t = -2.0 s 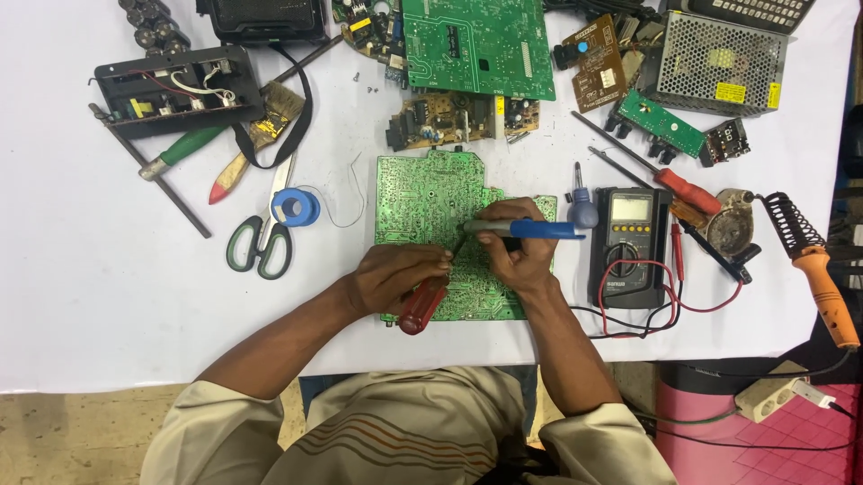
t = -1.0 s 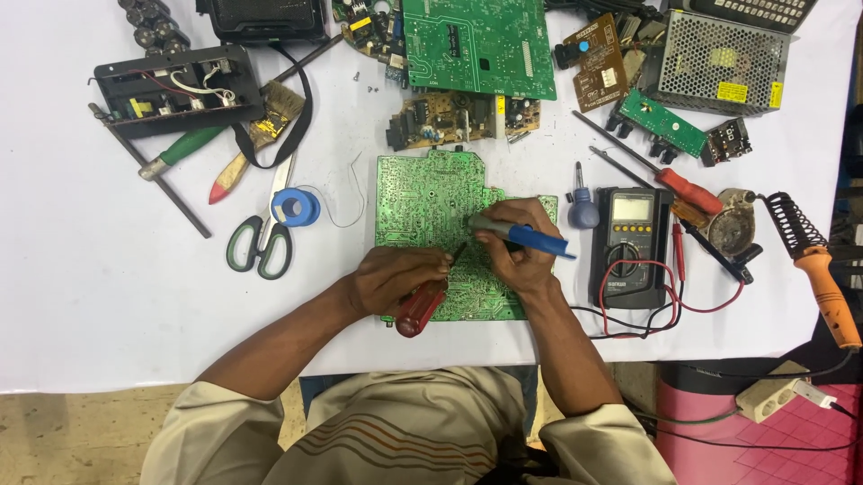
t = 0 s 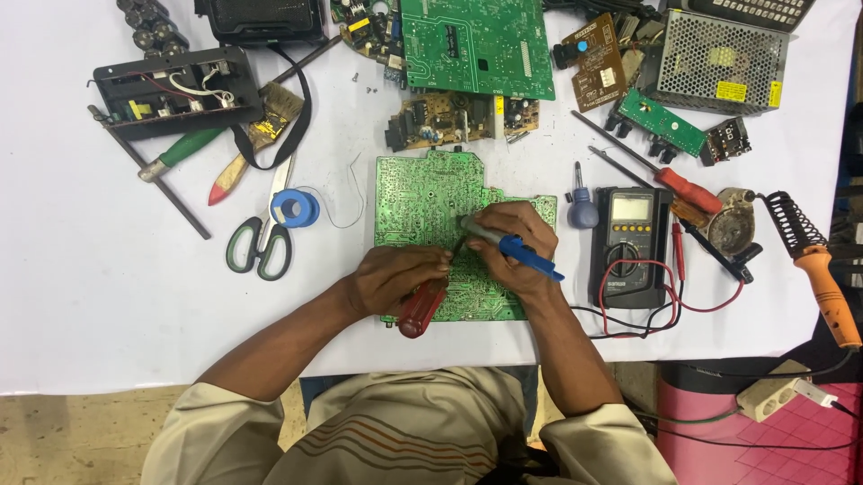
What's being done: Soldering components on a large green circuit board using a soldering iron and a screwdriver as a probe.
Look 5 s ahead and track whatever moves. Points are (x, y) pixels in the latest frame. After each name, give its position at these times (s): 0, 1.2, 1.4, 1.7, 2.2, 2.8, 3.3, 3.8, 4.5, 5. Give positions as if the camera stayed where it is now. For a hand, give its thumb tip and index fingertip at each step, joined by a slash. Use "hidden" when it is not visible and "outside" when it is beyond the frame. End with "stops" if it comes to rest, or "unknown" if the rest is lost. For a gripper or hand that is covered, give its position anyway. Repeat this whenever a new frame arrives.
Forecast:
left hand: (442, 295)/(446, 270) (437, 299)/(446, 274) (439, 298)/(445, 273) (438, 299)/(446, 275) (446, 296)/(447, 273) (447, 292)/(447, 272) (445, 290)/(444, 270) (446, 291)/(444, 266) (443, 285)/(436, 254) (439, 284)/(436, 260)

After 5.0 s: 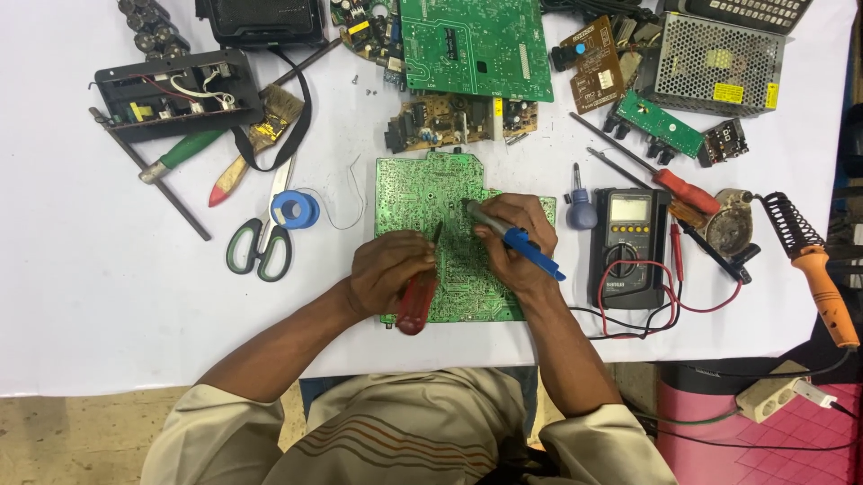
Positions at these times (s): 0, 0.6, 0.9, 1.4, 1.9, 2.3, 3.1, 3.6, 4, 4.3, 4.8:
left hand: (438, 285)/(435, 261) (434, 297)/(438, 273) (433, 288)/(437, 269) (437, 290)/(437, 271) (437, 290)/(439, 270) (439, 294)/(440, 271) (437, 290)/(440, 273) (437, 299)/(436, 273) stops
right hand: (477, 220)/(485, 209) (468, 227)/(476, 219) (472, 226)/(478, 220) (473, 226)/(478, 219) (476, 224)/(481, 219) (474, 223)/(482, 217) (470, 227)/(475, 223) (478, 222)/(481, 219) (484, 225)/(488, 219) (491, 217)/(497, 211) (495, 216)/(497, 216)

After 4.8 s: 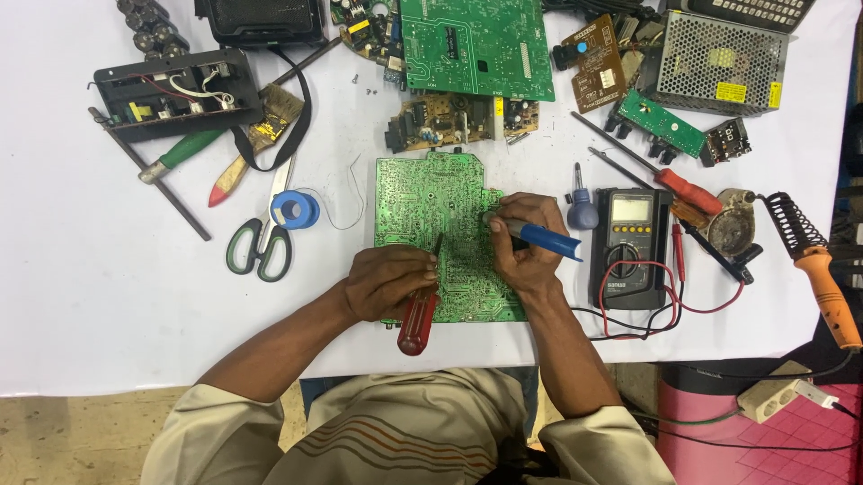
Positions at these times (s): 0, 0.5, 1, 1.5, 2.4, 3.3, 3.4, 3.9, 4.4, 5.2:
right hand: (495, 216)/(497, 216) (492, 220)/(496, 227) (489, 222)/(495, 217) (491, 219)/(495, 205) (480, 225)/(489, 215) stops

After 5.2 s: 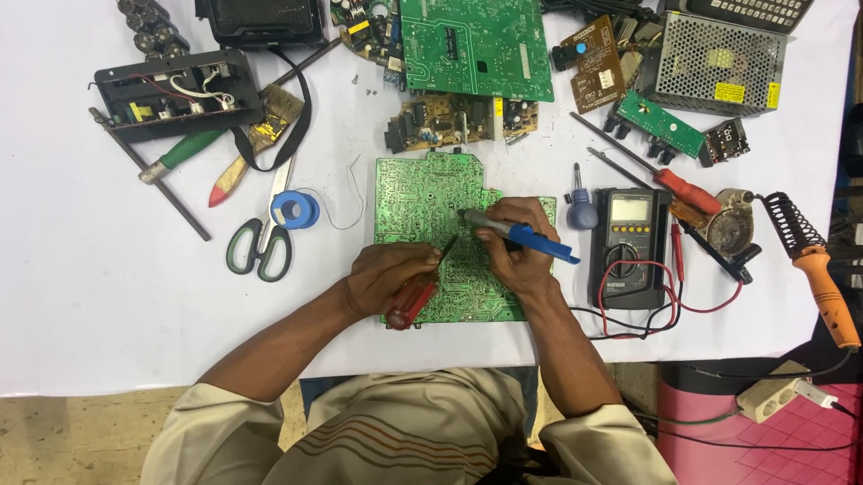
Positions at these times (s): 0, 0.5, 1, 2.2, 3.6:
left hand: (440, 286)/(435, 262) (438, 296)/(433, 270) (432, 302)/(438, 273) (436, 300)/(444, 274) (439, 287)/(444, 269)

